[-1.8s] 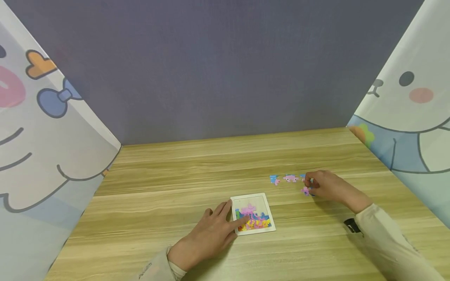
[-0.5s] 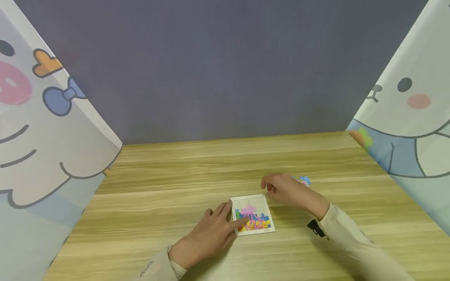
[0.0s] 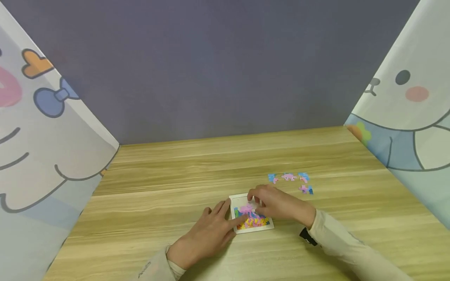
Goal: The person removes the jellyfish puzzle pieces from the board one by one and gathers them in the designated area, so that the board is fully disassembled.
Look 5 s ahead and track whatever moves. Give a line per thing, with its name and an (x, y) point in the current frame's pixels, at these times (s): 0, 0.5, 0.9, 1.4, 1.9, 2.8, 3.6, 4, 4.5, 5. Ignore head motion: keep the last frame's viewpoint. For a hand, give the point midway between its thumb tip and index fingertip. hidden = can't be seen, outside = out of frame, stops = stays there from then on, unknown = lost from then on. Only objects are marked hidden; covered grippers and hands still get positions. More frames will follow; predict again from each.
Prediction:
pink and purple puzzle piece: (250, 210) (249, 211) (250, 211) (251, 210) (254, 207) (257, 200) (283, 187) (292, 181) (294, 181) (291, 187)
left hand: (241, 228) (241, 228) (241, 234) stops
right hand: (253, 210) (251, 214) (251, 214) (252, 214) (258, 209) (259, 198) (286, 186) (296, 179) (298, 178) (293, 184)

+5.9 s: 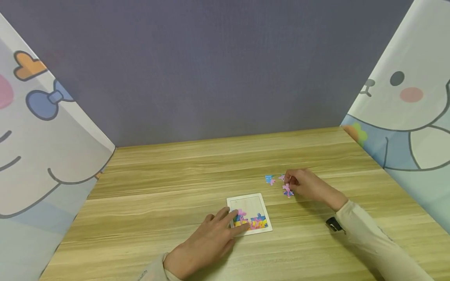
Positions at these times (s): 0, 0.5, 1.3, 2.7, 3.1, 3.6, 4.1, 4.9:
green and pink puzzle piece: (239, 215) (239, 215) (239, 215) (237, 215) (237, 215) (236, 214) (236, 213) (242, 203)
right hand: (291, 188) (291, 188) (285, 189) (237, 219) (238, 220) (237, 219) (237, 217) (242, 205)

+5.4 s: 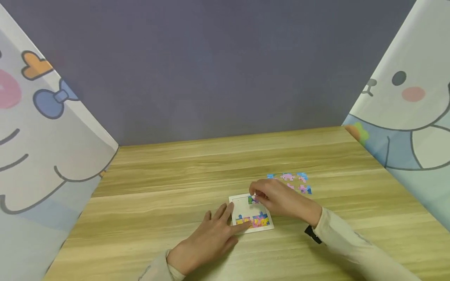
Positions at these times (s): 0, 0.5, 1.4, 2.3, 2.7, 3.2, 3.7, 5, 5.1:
green and pink puzzle piece: (253, 199) (267, 190) (276, 190) stops
right hand: (254, 201) (267, 192) (277, 191) (277, 195) (276, 193) (266, 202) (262, 217) (264, 224) (264, 224)

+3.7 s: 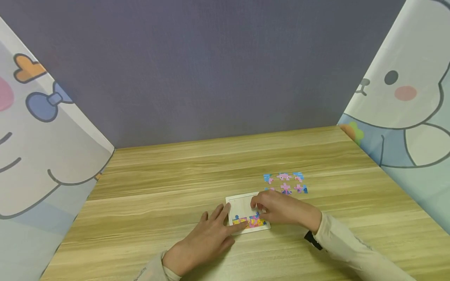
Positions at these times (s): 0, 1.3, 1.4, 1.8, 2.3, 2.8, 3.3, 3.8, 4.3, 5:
blue and yellow corner puzzle piece: (261, 222) (261, 218) (261, 218) (261, 218) (261, 209) (280, 203) (290, 200) (298, 198) (305, 201) (307, 204)
right hand: (258, 218) (260, 224) (260, 224) (260, 223) (259, 215) (278, 207) (290, 203) (299, 199) (305, 204) (307, 207)

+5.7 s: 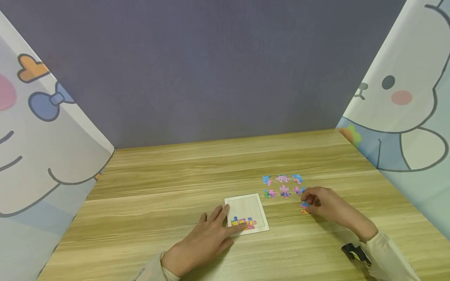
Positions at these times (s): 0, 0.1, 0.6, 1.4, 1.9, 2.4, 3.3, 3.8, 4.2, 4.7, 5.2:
right hand: (307, 211) (307, 210) (306, 205) (274, 198) (251, 206) (244, 229) (247, 231) (247, 232) (248, 232) (247, 230) (249, 226)

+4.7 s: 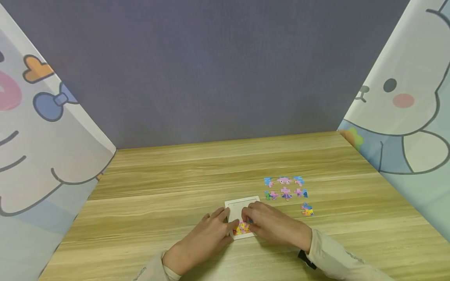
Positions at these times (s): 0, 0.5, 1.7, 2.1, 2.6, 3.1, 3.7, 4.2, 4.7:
yellow and pink puzzle piece: (245, 227) (247, 227) (263, 217) (276, 213) (283, 208) (288, 207) stops
right hand: (248, 231) (251, 227) (267, 219) (279, 216) (287, 210) (293, 207) (292, 210) stops

